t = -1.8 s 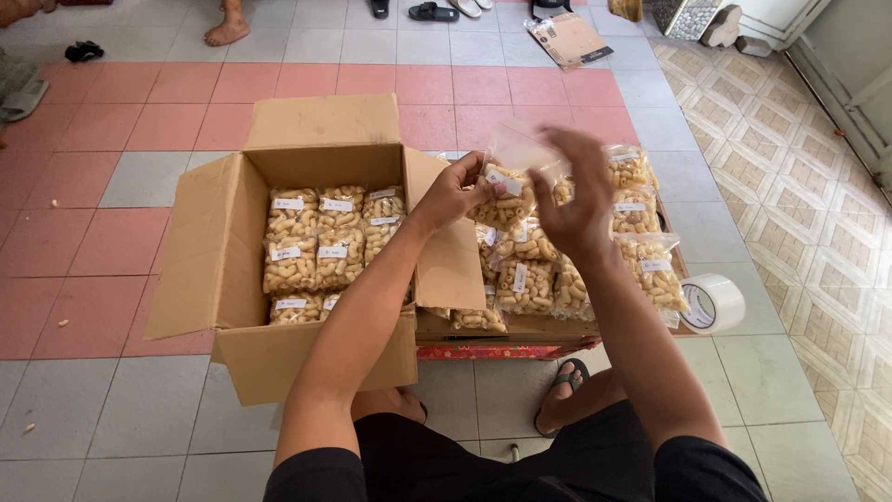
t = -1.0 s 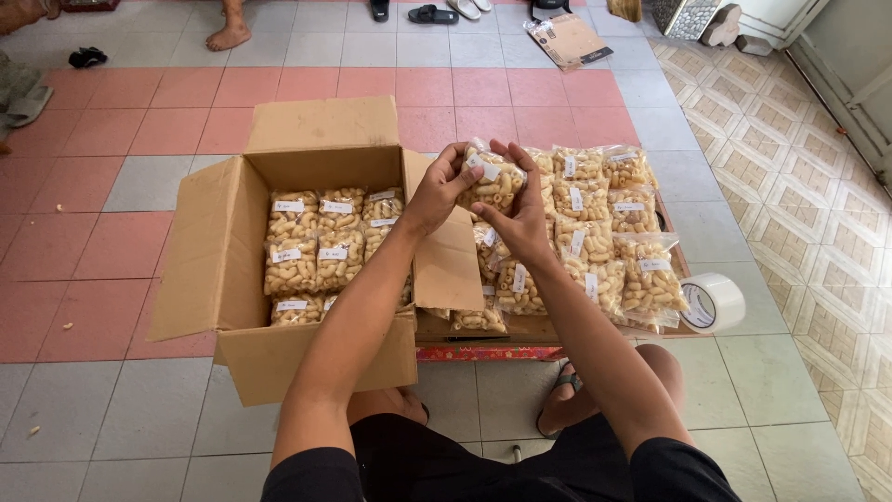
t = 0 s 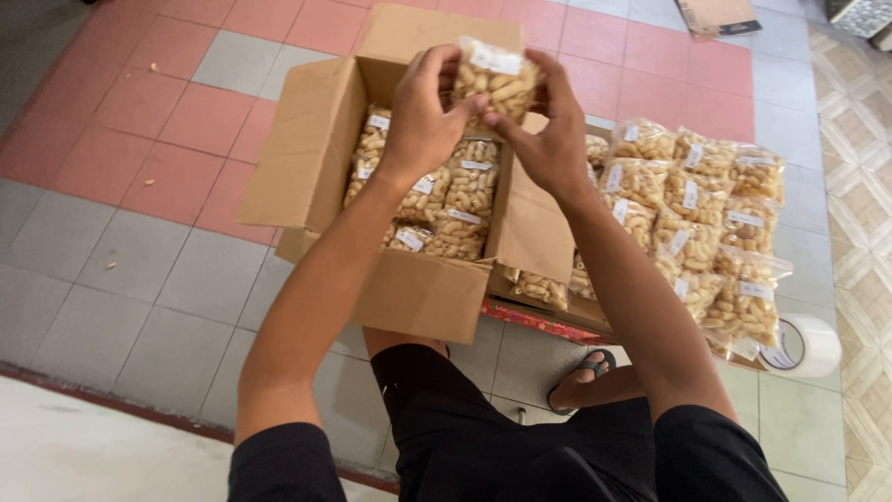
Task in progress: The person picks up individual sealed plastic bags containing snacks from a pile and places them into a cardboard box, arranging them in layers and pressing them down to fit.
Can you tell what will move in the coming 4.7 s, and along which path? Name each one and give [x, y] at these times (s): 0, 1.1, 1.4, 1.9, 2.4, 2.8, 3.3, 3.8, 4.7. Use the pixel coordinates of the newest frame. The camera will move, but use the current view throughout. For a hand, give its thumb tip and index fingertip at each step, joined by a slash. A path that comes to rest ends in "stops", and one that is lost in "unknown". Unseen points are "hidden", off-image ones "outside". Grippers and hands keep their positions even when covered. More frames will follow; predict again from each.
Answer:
clear labeled snack bag: [495, 84] [404, 227] [405, 231] [429, 239] hidden hidden hidden [421, 233] [421, 233]
clear labeled snack bag: [686, 296] [686, 296] [686, 296] [686, 296] [686, 296] [686, 296] [686, 296] [676, 293] [628, 163]
left hand: [484, 99]/[463, 54] [390, 245]/[384, 220] [388, 235]/[389, 213] [430, 228]/[421, 208] [453, 233]/[436, 236] [459, 230]/[441, 234] [462, 224]/[447, 218] [577, 224]/[577, 213] [583, 205]/[579, 185]
right hand: [486, 120]/[528, 57] [413, 250]/[417, 215] [417, 244]/[415, 213] [474, 236]/[475, 186] [659, 260]/[668, 233] [676, 263]/[694, 250] [701, 266]/[737, 244] [643, 321]/[667, 259] [591, 195]/[658, 147]

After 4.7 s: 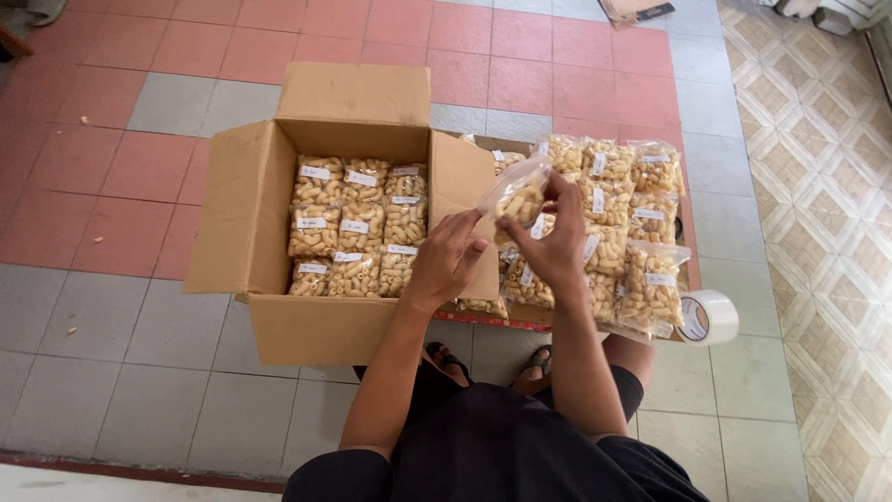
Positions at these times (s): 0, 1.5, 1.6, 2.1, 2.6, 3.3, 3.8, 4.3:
clear labeled snack bag: [514, 199] [492, 248] [491, 251] [494, 258] [496, 259] [495, 263] [493, 255] [488, 248]
left hand: [485, 238]/[487, 215] [482, 232]/[482, 219] [479, 230]/[483, 225] [478, 239]/[496, 237] [478, 240]/[496, 237] [477, 242]/[494, 241] [476, 232]/[475, 227] [455, 219]/[461, 222]
right hand: [498, 222]/[546, 174] [507, 229]/[543, 193] [508, 229]/[541, 191] [522, 219]/[557, 186] [527, 215]/[557, 186] [519, 221]/[546, 214] [508, 228]/[531, 205] [517, 225]/[542, 204]

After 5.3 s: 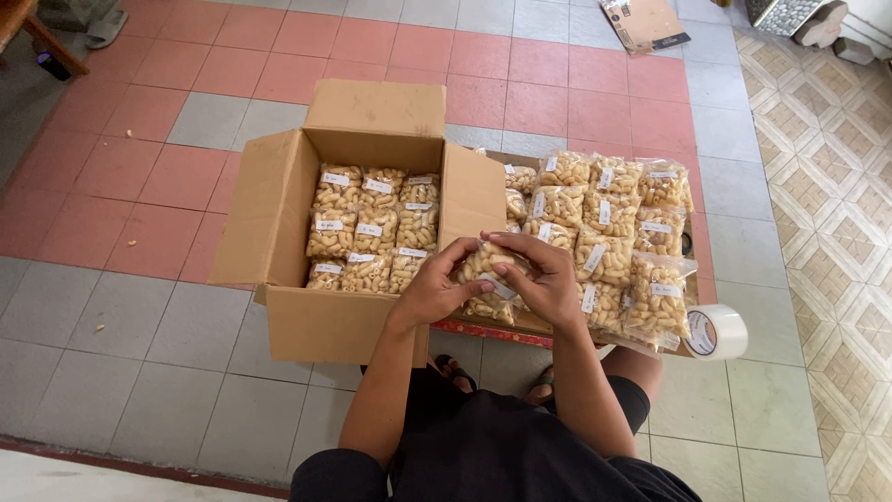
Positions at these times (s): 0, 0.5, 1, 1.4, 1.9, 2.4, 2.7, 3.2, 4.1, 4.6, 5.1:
clear labeled snack bag: [492, 268] [452, 237] [343, 220] [294, 246] [311, 271] [319, 270] hidden hidden [329, 269] stops
left hand: [493, 286]/[489, 249] [445, 250]/[432, 216] [346, 231]/[307, 200] [299, 243]/[275, 228] [287, 243]/[271, 226] [301, 259]/[287, 208] [303, 247]/[293, 209] [305, 240]/[294, 211] [289, 245]/[300, 248] [305, 245]/[309, 242] [312, 244]/[311, 240]
right hand: [490, 264]/[489, 238] [455, 267]/[482, 216] [362, 252]/[362, 178] [314, 269]/[288, 230] [318, 283]/[310, 259] [327, 282]/[309, 256] [318, 279]/[304, 254] [341, 286]/[329, 278] [346, 234]/[327, 231] [346, 223]/[345, 229] [344, 219]/[339, 229]

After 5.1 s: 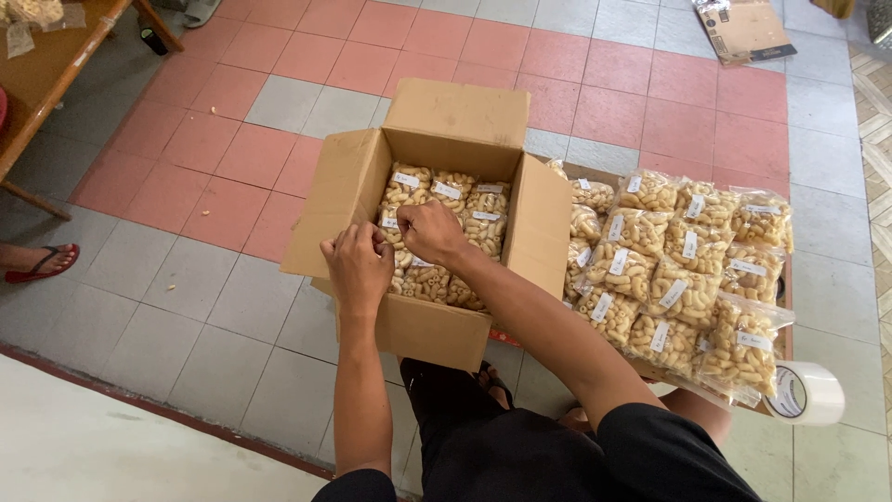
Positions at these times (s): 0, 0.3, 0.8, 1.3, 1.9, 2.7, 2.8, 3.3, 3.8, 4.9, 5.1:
clear labeled snack bag: [744, 346] [744, 346] [744, 346] [744, 346] [744, 346] [744, 346] [744, 346] [744, 346] [744, 346] [746, 329] [770, 305]
left hand: [380, 247]/[379, 244] [382, 246]/[381, 242] [385, 240]/[381, 241] [446, 225]/[444, 239] [635, 268]/[628, 290] [623, 240]/[659, 260] [607, 230]/[647, 247] [612, 231]/[635, 247] [595, 229]/[591, 233] [575, 275]/[566, 267] [576, 275]/[567, 267]
right hand: [414, 226]/[407, 236] [412, 225]/[404, 234] [468, 210]/[447, 197] [630, 208]/[589, 204] [696, 242]/[641, 228] [693, 250]/[643, 268] [674, 251]/[633, 275] [642, 264]/[625, 270] [748, 267]/[763, 265] [733, 337]/[787, 307] [756, 323]/[822, 295]

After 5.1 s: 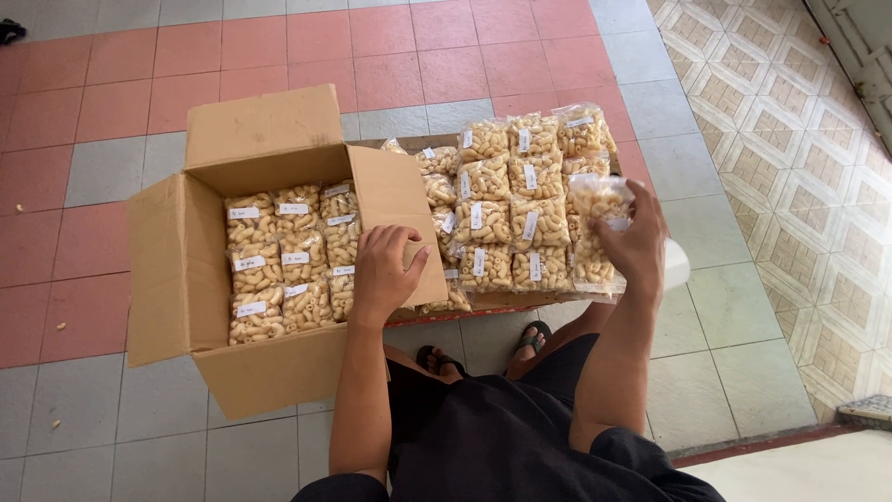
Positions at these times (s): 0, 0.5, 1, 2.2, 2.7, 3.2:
clear labeled snack bag: [601, 204] [408, 223] [413, 238] [431, 248] [429, 254] [429, 255]
left hand: [428, 247]/[418, 242] [404, 236]/[398, 235] [395, 237]/[402, 243] [422, 235]/[428, 235] [412, 237]/[398, 208] [413, 240]/[398, 211]
right hand: [591, 225]/[627, 181] [421, 246]/[446, 184] [426, 233]/[455, 177] [446, 230]/[464, 186] [463, 218]/[465, 191] [461, 224]/[476, 190]

